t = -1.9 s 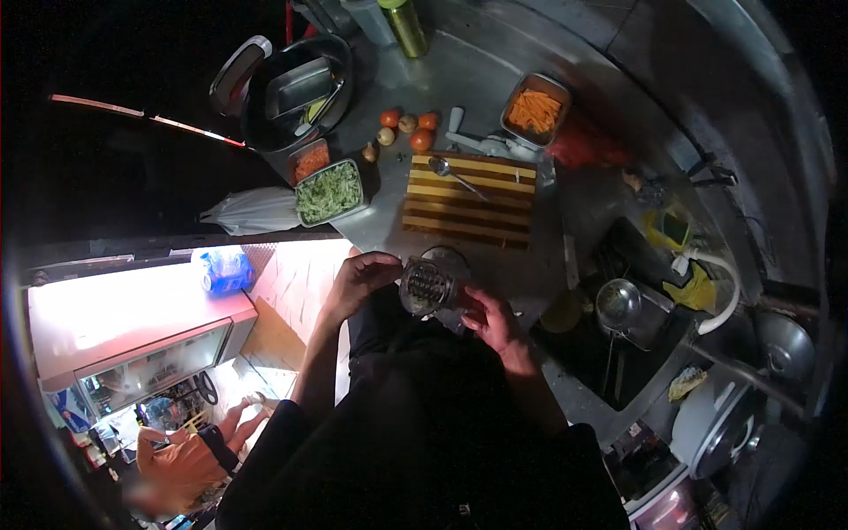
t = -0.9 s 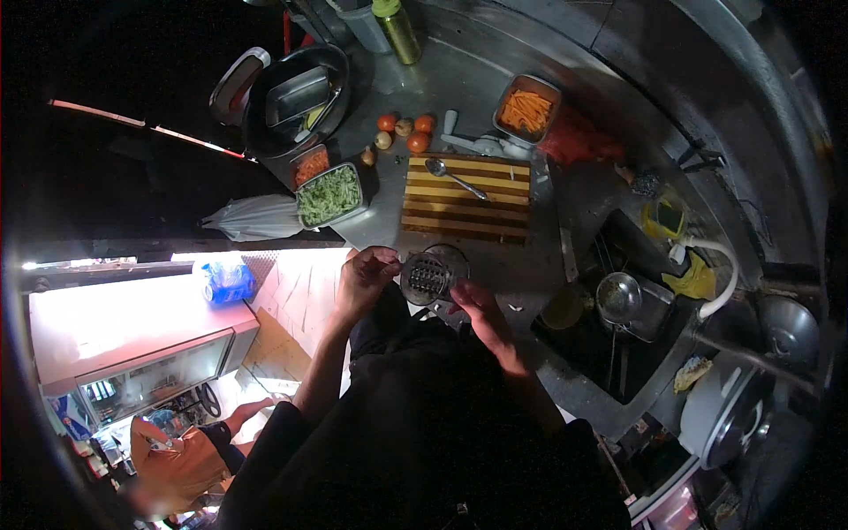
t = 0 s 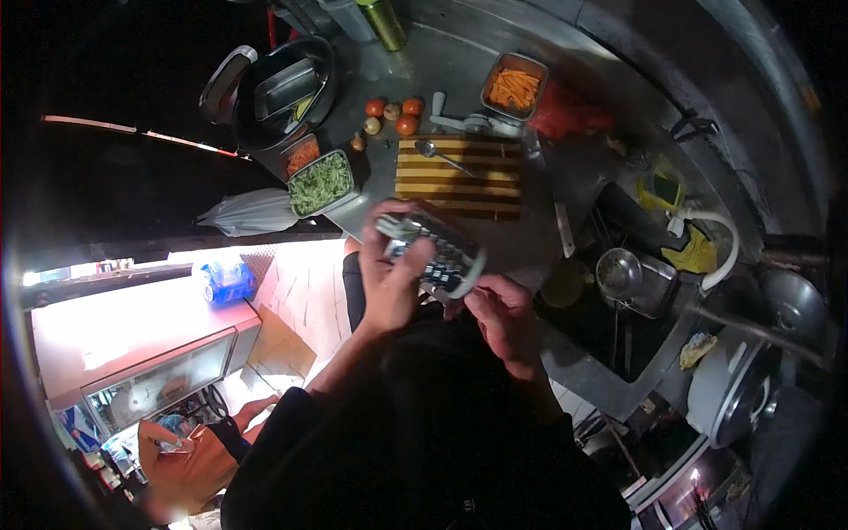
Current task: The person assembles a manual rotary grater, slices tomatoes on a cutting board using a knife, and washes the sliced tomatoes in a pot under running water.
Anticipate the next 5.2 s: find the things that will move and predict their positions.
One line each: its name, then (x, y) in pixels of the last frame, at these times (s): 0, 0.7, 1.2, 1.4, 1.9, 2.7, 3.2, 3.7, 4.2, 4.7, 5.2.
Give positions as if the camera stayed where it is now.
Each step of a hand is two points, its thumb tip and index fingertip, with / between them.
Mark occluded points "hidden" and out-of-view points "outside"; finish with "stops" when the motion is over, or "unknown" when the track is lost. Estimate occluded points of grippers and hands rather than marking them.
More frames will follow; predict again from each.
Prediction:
perforated metal grater drum: (439, 257) (379, 247) (390, 240) (365, 242) (342, 259) (355, 258) (341, 254) (336, 276) (340, 301) (348, 301) (351, 300)
left hand: (427, 245)/(406, 207) (350, 231)/(358, 220) (358, 224)/(362, 212) (338, 229)/(338, 219) (314, 250)/(320, 241) (330, 247)/(325, 241) (315, 244)/(312, 237) (292, 258)/(316, 248) (301, 284)/(321, 280) (313, 282)/(330, 280) (319, 280)/(336, 278)
right hand: (473, 295)/(458, 285) (439, 304)/(414, 262) (425, 291)/(413, 270) (433, 288)/(422, 271) (473, 235)/(444, 237) (477, 241)/(443, 240) (625, 296)/(627, 290) (430, 298)/(418, 257) (430, 303)/(395, 261) stops

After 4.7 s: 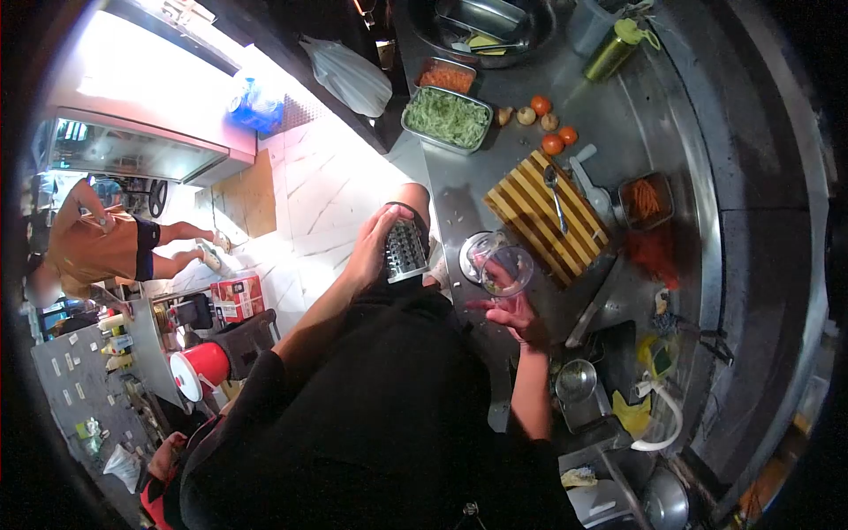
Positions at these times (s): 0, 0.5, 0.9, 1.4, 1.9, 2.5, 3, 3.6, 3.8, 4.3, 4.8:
perforated metal grater drum: (405, 249) (409, 251) (413, 259) (435, 289) (432, 292) (436, 287) (431, 284) (426, 289) (423, 290) (413, 297) (422, 273)
left hand: (393, 208)/(409, 219) (402, 212)/(415, 222) (420, 223)/(430, 223) (461, 270)/(479, 240) (462, 271)/(473, 242) (468, 269)/(483, 240) (464, 269)/(476, 241) (455, 272)/(478, 242) (452, 272)/(476, 242) (443, 281)/(470, 250) (451, 257)/(476, 246)
right hand: (491, 316)/(485, 261) (482, 313)/(480, 260) (491, 304)/(504, 281) (486, 296)/(497, 259) (483, 322)/(494, 270) (492, 313)/(500, 295) (582, 394)/(588, 386) (470, 283)/(494, 260) (473, 282)/(487, 272) (494, 293)/(499, 287) (557, 408)/(575, 401)

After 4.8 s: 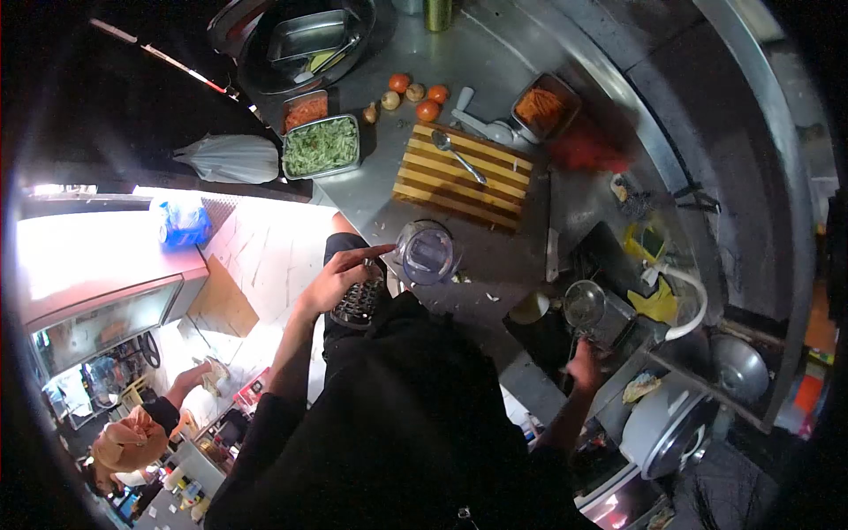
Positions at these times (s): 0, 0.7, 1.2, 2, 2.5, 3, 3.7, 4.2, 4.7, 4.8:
perforated metal grater drum: (355, 299) (365, 319) (362, 328) (363, 322) (360, 321) (354, 323) (355, 306) (370, 298) (371, 306) (369, 308)
left hand: (370, 272)/(390, 248) (377, 291)/(385, 251) (378, 299)/(377, 250) (375, 293)/(382, 251) (371, 292)/(380, 253) (368, 292)/(380, 259) (366, 282)/(389, 247) (381, 274)/(394, 246) (383, 280)/(394, 250) (381, 283)/(394, 251)
right hand: (574, 341)/(587, 326) (409, 236)/(400, 238) (412, 224)/(408, 220) (399, 213)/(392, 235) (398, 232)/(398, 236) (412, 239)/(406, 239) (577, 332)/(579, 324) (449, 289)/(420, 261) (426, 290)/(425, 272) (431, 286)/(429, 275)

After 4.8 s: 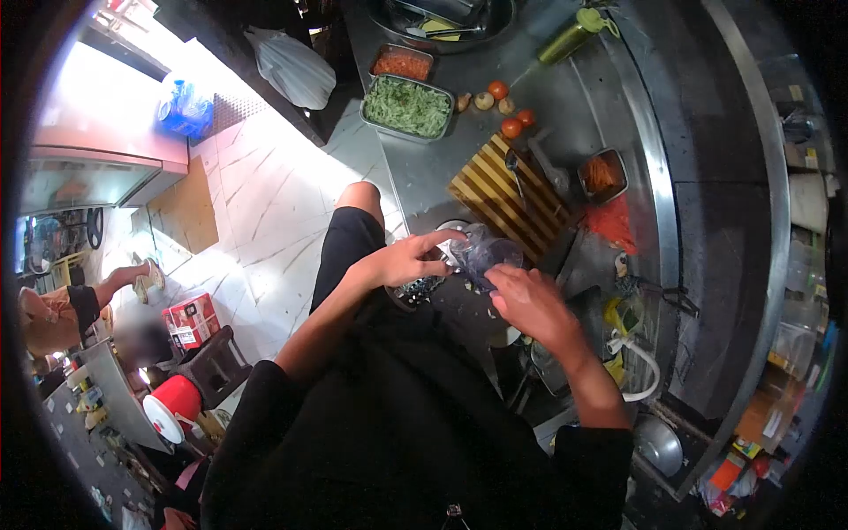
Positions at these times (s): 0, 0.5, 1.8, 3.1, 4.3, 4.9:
perforated metal grater drum: (416, 289) (417, 289) (432, 296) (433, 300) (421, 301) (424, 297)
left hand: (443, 270)/(462, 245) (447, 272)/(468, 240) (454, 281)/(462, 245) (451, 282)/(451, 273) (444, 280)/(440, 276) (446, 277)/(441, 279)
right hand: (497, 292)/(499, 282) (517, 297)/(517, 292) (478, 303)/(482, 271) (480, 288)/(497, 253) (465, 286)/(480, 248) (477, 295)/(488, 259)

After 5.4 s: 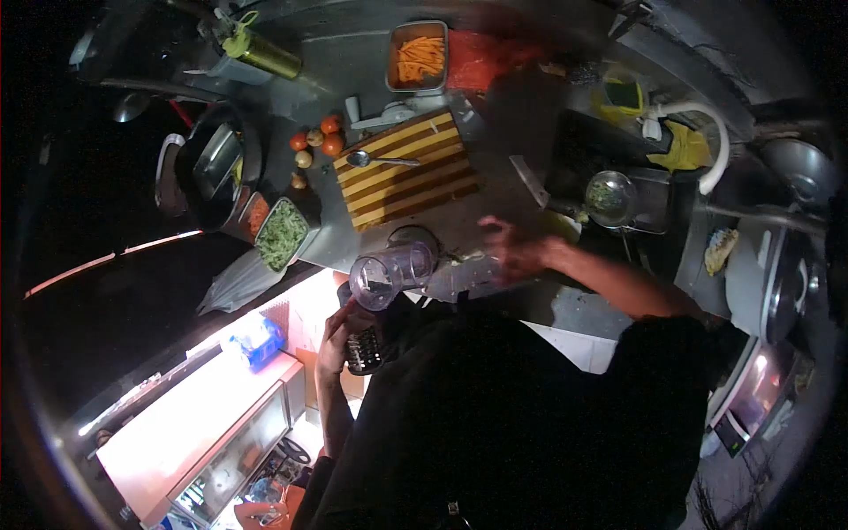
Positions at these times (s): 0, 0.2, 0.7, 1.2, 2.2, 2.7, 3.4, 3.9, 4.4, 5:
perforated metal grater drum: (362, 347) (360, 342) (346, 346) (316, 346) (318, 330) (289, 307) (281, 317) (333, 319) (441, 297) (502, 272)
left hand: (356, 322)/(368, 311) (353, 320)/(365, 305) (339, 323)/(343, 295) (299, 316)/(314, 292) (296, 300)/(316, 284) (256, 286)/(275, 276) (237, 294)/(264, 288) (252, 277)/(327, 269) (384, 230)/(452, 242) (512, 206)/(514, 208)
right hand: (503, 276)/(505, 263) (532, 267)/(539, 257) (511, 270)/(504, 249) (427, 310)/(412, 307) (470, 258)/(475, 253) (704, 248)/(701, 239) (662, 250)/(661, 247) (486, 259)/(488, 247) (513, 233)/(513, 222) (580, 231)/(586, 204)

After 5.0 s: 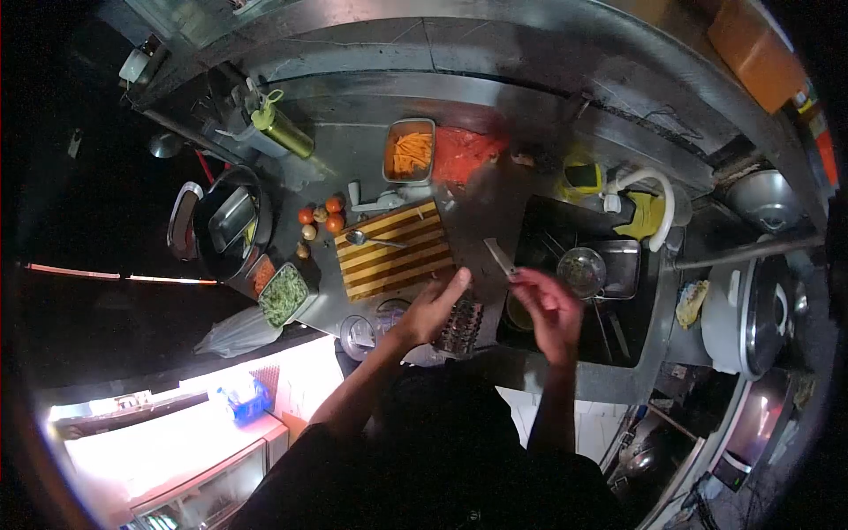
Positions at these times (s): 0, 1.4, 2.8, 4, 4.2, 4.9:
perforated metal grater drum: (460, 325) (445, 313) (373, 332) (362, 337) stops
white plastic crank handle: (382, 201) (382, 201) (381, 204) (348, 334) (352, 339) (356, 345)
left hand: (463, 271)/(473, 277) (406, 328)/(405, 314) (354, 238)/(349, 222) (337, 349)/(315, 321) (341, 348)/(315, 320) (304, 334)/(311, 321)
right hand: (522, 291)/(527, 269) (464, 328)/(468, 322) (394, 342)/(394, 341) (385, 339)/(392, 345) (388, 338)/(394, 344) (392, 338)/(392, 339)

